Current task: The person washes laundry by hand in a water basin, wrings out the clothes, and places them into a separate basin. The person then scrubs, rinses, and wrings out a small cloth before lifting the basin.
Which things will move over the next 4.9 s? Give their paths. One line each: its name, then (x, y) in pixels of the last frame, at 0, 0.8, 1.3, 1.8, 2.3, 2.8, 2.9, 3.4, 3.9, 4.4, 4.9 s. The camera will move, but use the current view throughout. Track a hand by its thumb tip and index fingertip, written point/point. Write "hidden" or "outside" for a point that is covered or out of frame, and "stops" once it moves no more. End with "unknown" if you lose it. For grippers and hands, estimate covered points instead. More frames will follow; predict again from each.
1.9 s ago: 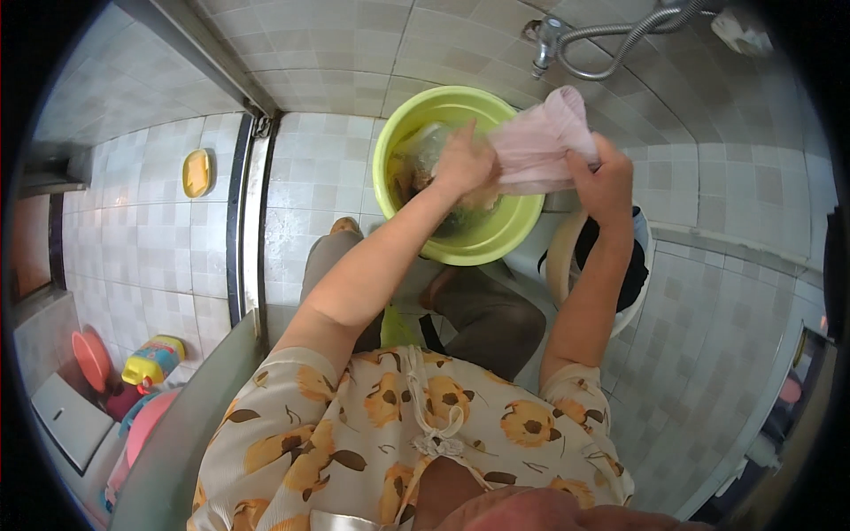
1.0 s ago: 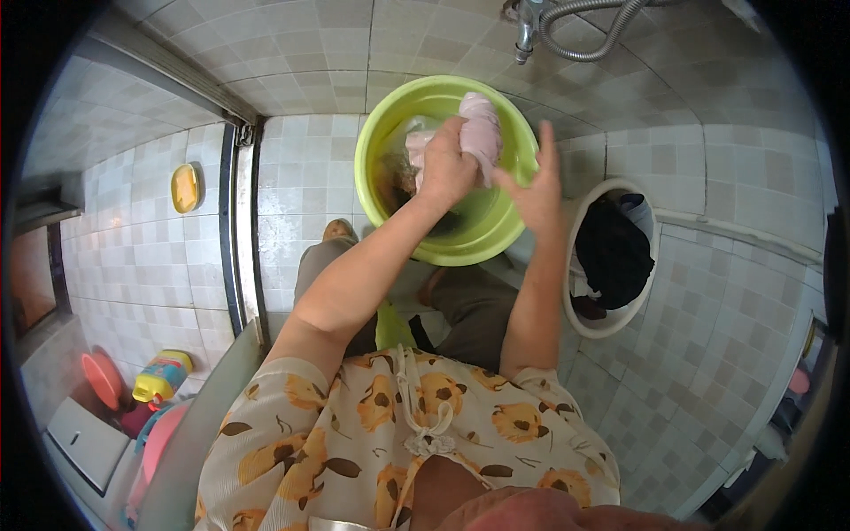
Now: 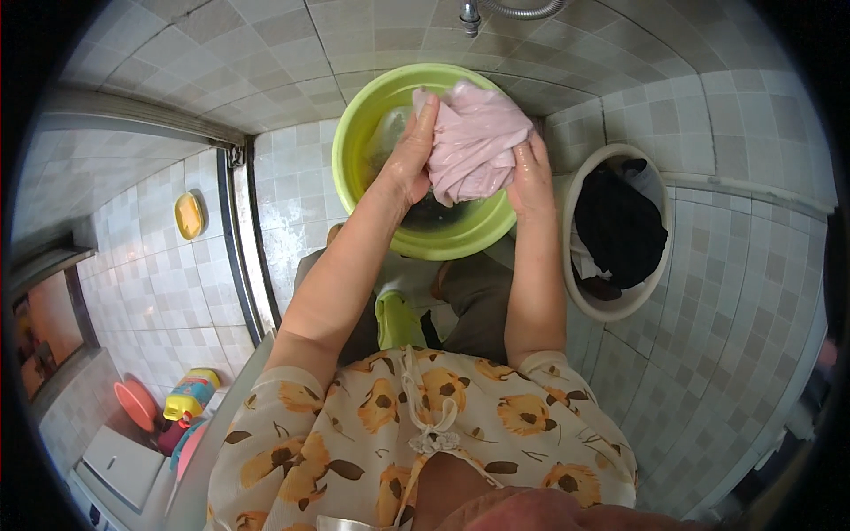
light pink garment: (473, 143) (474, 140) (470, 138) (416, 138) (710, 227) (619, 217) (620, 229) stops
black and orange garment: (428, 212) (428, 212) (428, 212) (428, 212) (428, 212) (428, 212) (428, 212) (428, 212) (433, 212) (449, 163) (443, 184)
left hand: (437, 99)/(436, 109) (457, 123)/(460, 117) (448, 123)/(450, 115) (364, 89)/(374, 80) (699, 217)/(708, 151) (574, 236)/(602, 202) (580, 237)/(609, 198) (390, 120)/(385, 107) (419, 130)/(415, 115) (425, 135)/(420, 123) (434, 141)/(425, 132)
right hand: (511, 129)/(507, 108) (480, 114)/(472, 111) (471, 110)/(467, 110) (460, 148)/(484, 113) (703, 251)/(741, 241) (617, 242)/(636, 219) (627, 251)/(651, 228) (465, 172)/(470, 136) (403, 208)/(395, 193) (462, 149)/(455, 139) (449, 174)/(449, 170)

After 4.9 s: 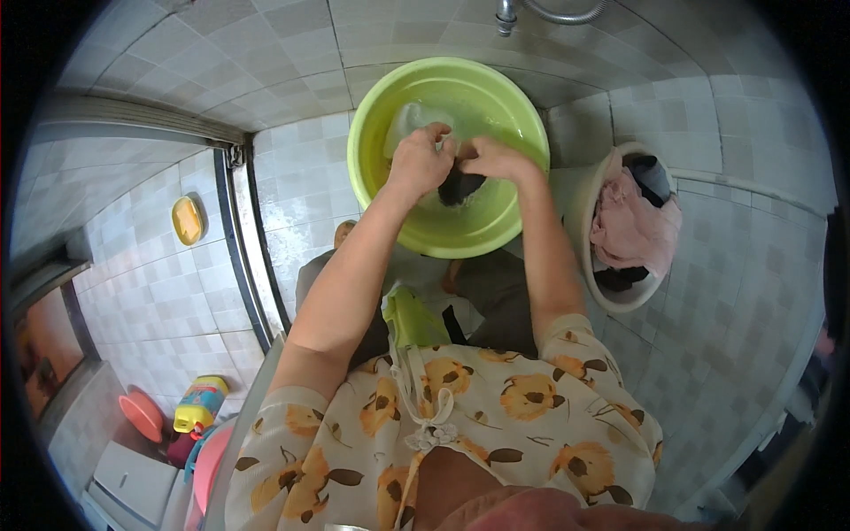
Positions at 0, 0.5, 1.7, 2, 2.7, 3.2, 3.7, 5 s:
black and orange garment: (460, 181) (498, 152) (477, 160) (558, 164) (624, 285) stops
peach garment: hidden (397, 173) (397, 173) (397, 173) (397, 173) (405, 186) (410, 195) (458, 144)
left hand: (454, 138)/(442, 129) (476, 122)/(493, 118) (468, 128)/(473, 132) (504, 122)/(505, 119) (613, 273)/(630, 249) (426, 136)/(417, 123) (408, 112)/(411, 109) (454, 158)/(442, 133)
right hand: (464, 170)/(463, 166) (512, 119)/(519, 106) (488, 119)/(483, 124) (592, 137)/(585, 130) (638, 257)/(638, 255) (481, 151)/(480, 141) (402, 178)/(400, 169) (442, 143)/(446, 140)

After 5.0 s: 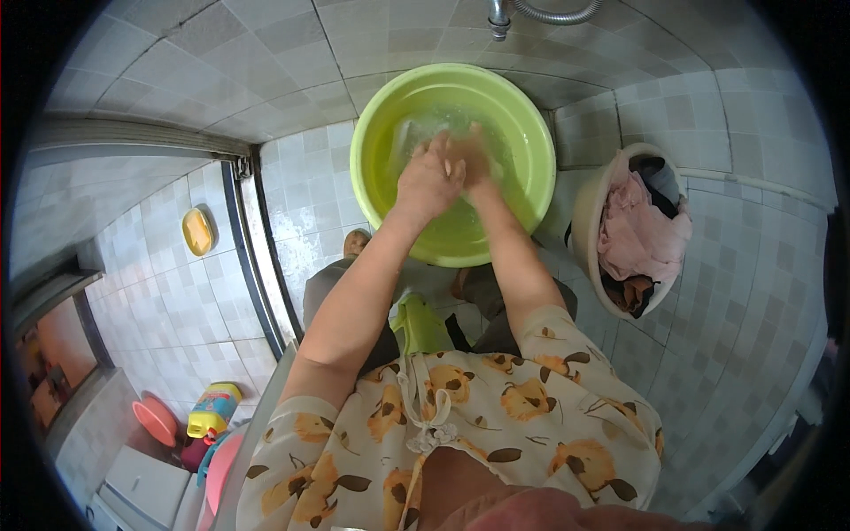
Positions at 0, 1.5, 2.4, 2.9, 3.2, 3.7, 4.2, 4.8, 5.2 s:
peach garment: (464, 150) (446, 148) (456, 167) (723, 222) (663, 211) (672, 224) stops
white garment: (422, 138) (422, 138) (422, 138) (422, 138) (422, 138) (422, 138) (445, 153) (475, 162) (474, 152)
left hand: (459, 165)/(446, 140) (425, 120)/(447, 122) (441, 132)/(444, 136) (698, 220)/(688, 190) (617, 207)/(618, 179) (432, 166)/(419, 151) (453, 166)/(445, 155) (451, 125)/(467, 135) (450, 142)/(459, 130)
right hand: (448, 148)/(453, 145) (462, 127)/(464, 117) (459, 143)/(459, 138) (727, 222)/(739, 200) (668, 224)/(679, 203) (470, 164)/(473, 142) (432, 179)/(439, 168) (476, 165)/(467, 156) (489, 132)/(494, 134)

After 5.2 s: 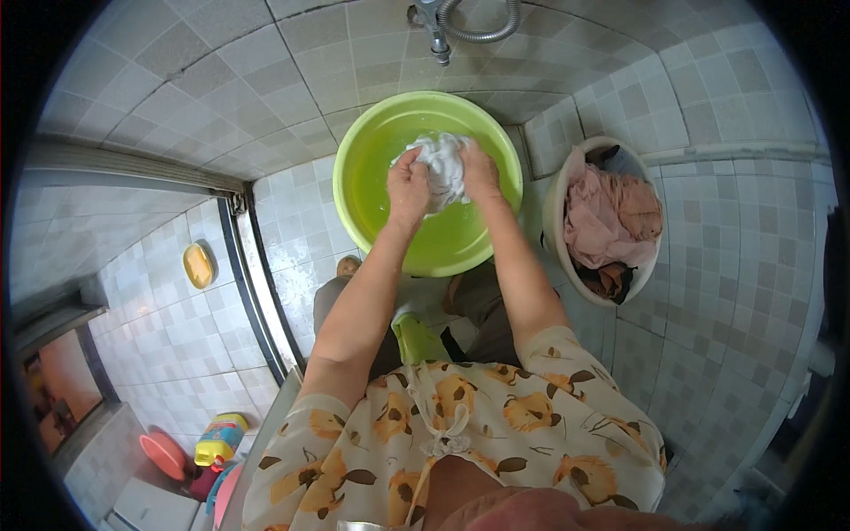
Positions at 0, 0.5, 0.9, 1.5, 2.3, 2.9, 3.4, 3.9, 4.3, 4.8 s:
white garment: (440, 170) (413, 167) (399, 170) (455, 157) (413, 163) (420, 157) (451, 152) (476, 154) (461, 166) (441, 153)
left hand: (416, 163)/(424, 152) (445, 206)/(438, 203) (442, 212)/(429, 212) (431, 186)/(421, 168) (441, 186)/(398, 140) (448, 161)/(426, 130) (409, 129)/(406, 148) (459, 148)/(450, 151) (458, 164)/(445, 159) (377, 125)/(381, 132)
right hand: (452, 150)/(458, 152) (435, 184)/(441, 164) (425, 187)/(428, 182) (499, 125)/(497, 116) (447, 149)/(445, 142) (445, 183)/(463, 120) (508, 132)/(491, 122) (501, 132)/(490, 112) (475, 141)/(467, 132) (484, 133)/(496, 115)

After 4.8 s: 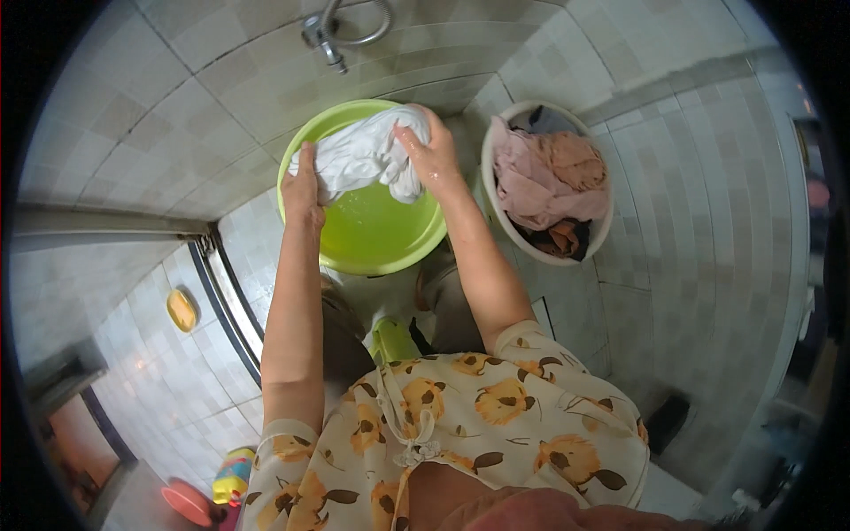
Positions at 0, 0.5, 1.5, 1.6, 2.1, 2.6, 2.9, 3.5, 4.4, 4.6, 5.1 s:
white garment: (365, 154) (613, 168) (603, 215) stops
small cream cloth: outside outside outside outside hidden outside (344, 60) (352, 117) outside outside hidden
left hand: (310, 144)/(318, 149) (567, 146)/(545, 112) (465, 143)/(450, 103) (428, 125)/(408, 88) (361, 83)/(330, 42) (220, 54)/(300, 23) (284, 71)/(346, 51) (337, 122)/(329, 103) unknown
right hand: (401, 127)/(412, 108) (626, 124)/(624, 123) (534, 96)/(548, 60) outside unknown

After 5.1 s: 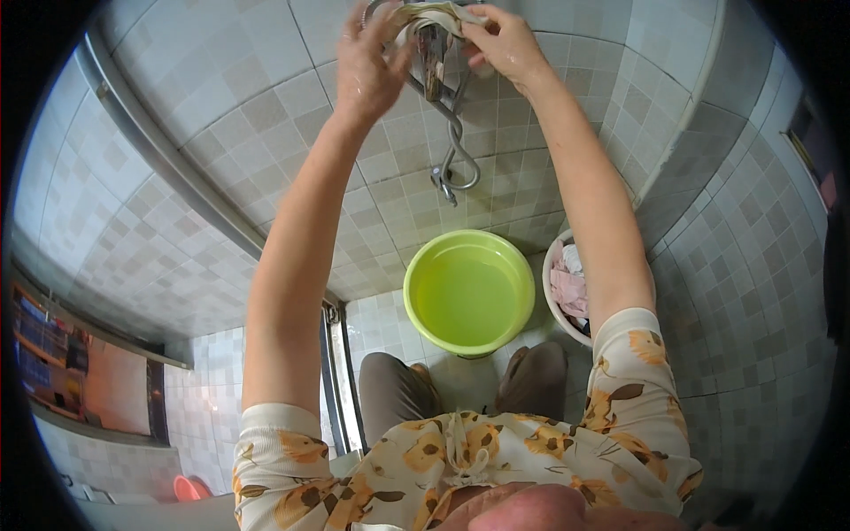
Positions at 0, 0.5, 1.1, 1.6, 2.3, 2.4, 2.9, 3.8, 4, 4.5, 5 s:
small cream cloth: (434, 20) (457, 185) (465, 284) (468, 312) (444, 318) (442, 321) (442, 303) (453, 306) (469, 292) (462, 290) (463, 250)
left hand: (398, 34)/(381, 4) (370, 19)/(355, 8) (446, 282)/(436, 275) (453, 297)/(457, 303) (419, 310)/(422, 318) (427, 304)/(431, 313) (433, 292)/(448, 290) (435, 293)/(429, 301) (443, 291)/(438, 298) (449, 277)/(459, 277) (445, 244)/(461, 251)
right hand: (463, 26)/(457, 13) outside (475, 279)/(477, 276) (471, 308)/(477, 303) (459, 311)/(466, 318) (468, 315)/(474, 319) (428, 296)/(432, 298) (462, 302)/(464, 299) (477, 294)/(479, 291) (449, 271)/(456, 274) (452, 244)/(452, 243)

